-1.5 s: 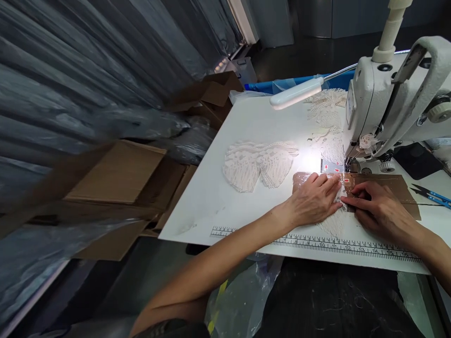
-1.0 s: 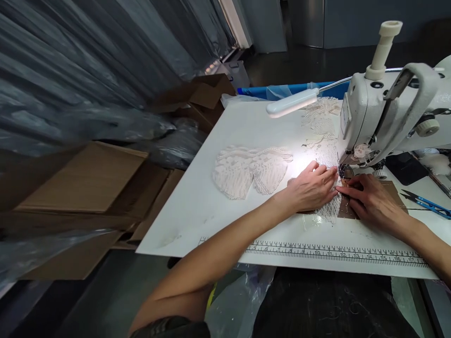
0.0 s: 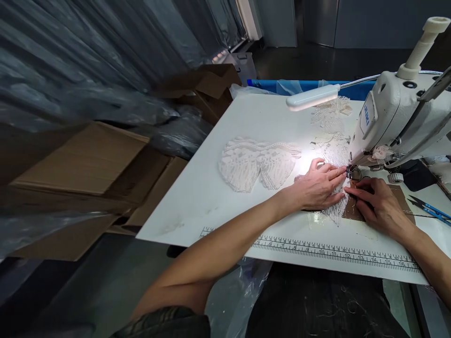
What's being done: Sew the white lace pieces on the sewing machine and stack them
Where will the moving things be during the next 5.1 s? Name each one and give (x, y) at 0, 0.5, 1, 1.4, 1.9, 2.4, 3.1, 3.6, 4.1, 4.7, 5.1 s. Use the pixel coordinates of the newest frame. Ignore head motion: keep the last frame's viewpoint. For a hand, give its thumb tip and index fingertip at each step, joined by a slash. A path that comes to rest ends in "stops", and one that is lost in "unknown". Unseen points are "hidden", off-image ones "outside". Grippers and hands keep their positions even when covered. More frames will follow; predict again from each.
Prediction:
white lace piece: (336, 192) (337, 188) (339, 185) (337, 180) (339, 187) (342, 193) (341, 193) (341, 186) (340, 185) (339, 182) (338, 177)
left hand: (344, 193)/(343, 179) (344, 194)/(341, 187) (346, 186)/(343, 178) (339, 164)/(336, 160) (339, 205)/(334, 200) (347, 197)/(344, 194) (341, 195)/(343, 198) (342, 201)/(339, 203) (342, 205)/(337, 207) (336, 213)/(331, 211) (336, 212)/(335, 205)
right hand: (358, 197)/(343, 190) (358, 198)/(343, 190) (355, 193)/(344, 182) (372, 195)/(361, 180) (381, 210)/(366, 198) (351, 195)/(350, 198) (351, 212)/(340, 205) (361, 192)/(351, 182) (358, 196)/(347, 185) (358, 198)/(345, 191) (357, 196)/(344, 187)

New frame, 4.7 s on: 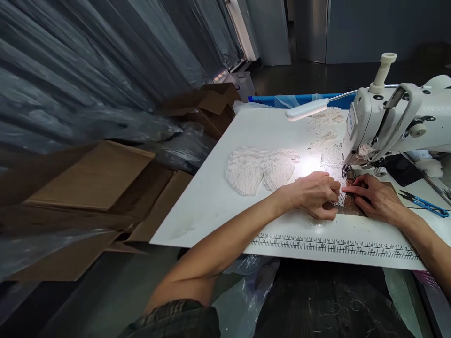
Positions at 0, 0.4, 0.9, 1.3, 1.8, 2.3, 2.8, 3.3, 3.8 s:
white lace piece: (334, 180) (333, 176) (332, 173) (331, 169) (330, 165) (327, 163) (328, 155) (330, 146) (329, 156)
left hand: (333, 208)/(329, 208) (333, 208)/(332, 202) (336, 205)/(334, 195) (339, 201)/(336, 189) (340, 199)/(335, 183) (341, 199)/(338, 177) (338, 174)/(338, 157) (336, 154)/(339, 139) (274, 151)/(272, 158)
right hand: (353, 195)/(341, 190) (352, 192)/(340, 186) (351, 190)/(340, 182) (351, 190)/(341, 181) (351, 189)/(342, 181) (363, 168)/(358, 181) (358, 198)/(354, 185) (359, 200)/(353, 186) (359, 202)/(353, 189)

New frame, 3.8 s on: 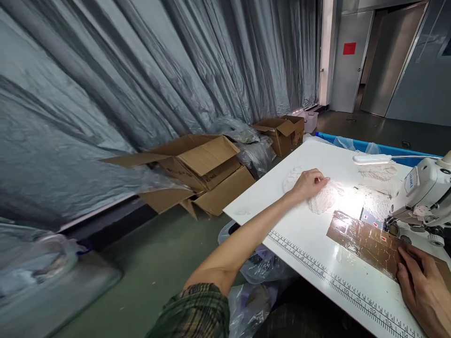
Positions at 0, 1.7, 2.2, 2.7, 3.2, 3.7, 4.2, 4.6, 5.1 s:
white lace piece: (315, 191) hidden (369, 263) (386, 256) (390, 258) (362, 246) stops
left hand: (328, 180)/(323, 185) (315, 185)/(312, 190) (356, 240)/(373, 231) (365, 227)/(367, 212) (375, 256)/(371, 243) (363, 237)/(363, 220) (361, 235)/(358, 215) stops

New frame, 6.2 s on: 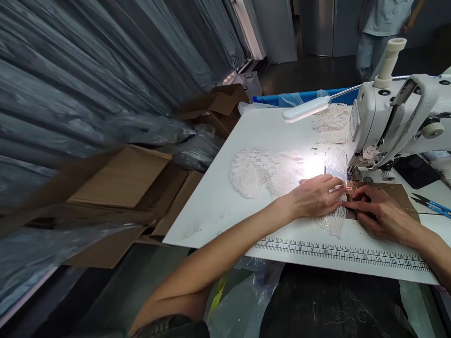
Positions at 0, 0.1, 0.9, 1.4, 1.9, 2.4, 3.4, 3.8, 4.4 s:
white lace piece: (333, 207) (332, 206) (336, 194) (337, 192) (337, 191) (339, 187) (338, 181) (339, 184) (340, 187)
left hand: (342, 201)/(340, 195) (343, 202)/(338, 195) (344, 193)/(342, 182) (345, 193)/(343, 182) (345, 195)/(342, 195) (342, 193)/(342, 188) (336, 172)/(340, 161) (341, 197)/(337, 199) (341, 185)/(341, 186)
right hand: (355, 209)/(339, 205) (355, 209)/(339, 205) (358, 200)/(342, 195) (358, 200)/(341, 194) (359, 200)/(341, 195) (357, 195)/(345, 188) (386, 199)/(372, 189) (359, 209)/(351, 198) (355, 203)/(344, 191)

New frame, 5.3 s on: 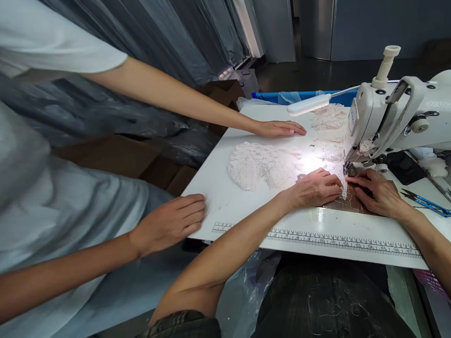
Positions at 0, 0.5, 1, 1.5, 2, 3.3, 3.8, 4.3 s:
white lace piece: (335, 177) (335, 176) (333, 174) (333, 170) (332, 165) (336, 156) (333, 154) (330, 153)
left hand: (339, 192)/(338, 194) (339, 192)/(336, 197) (334, 201)/(335, 197) (337, 201)/(334, 193) (338, 198)/(336, 189) (338, 183)/(342, 171) unknown
right hand: (356, 185)/(345, 177) (354, 188)/(343, 182) (354, 192)/(340, 187) (352, 189)/(339, 183) (352, 186)/(341, 178) (360, 187)/(357, 178) outside (373, 198)/(361, 189)

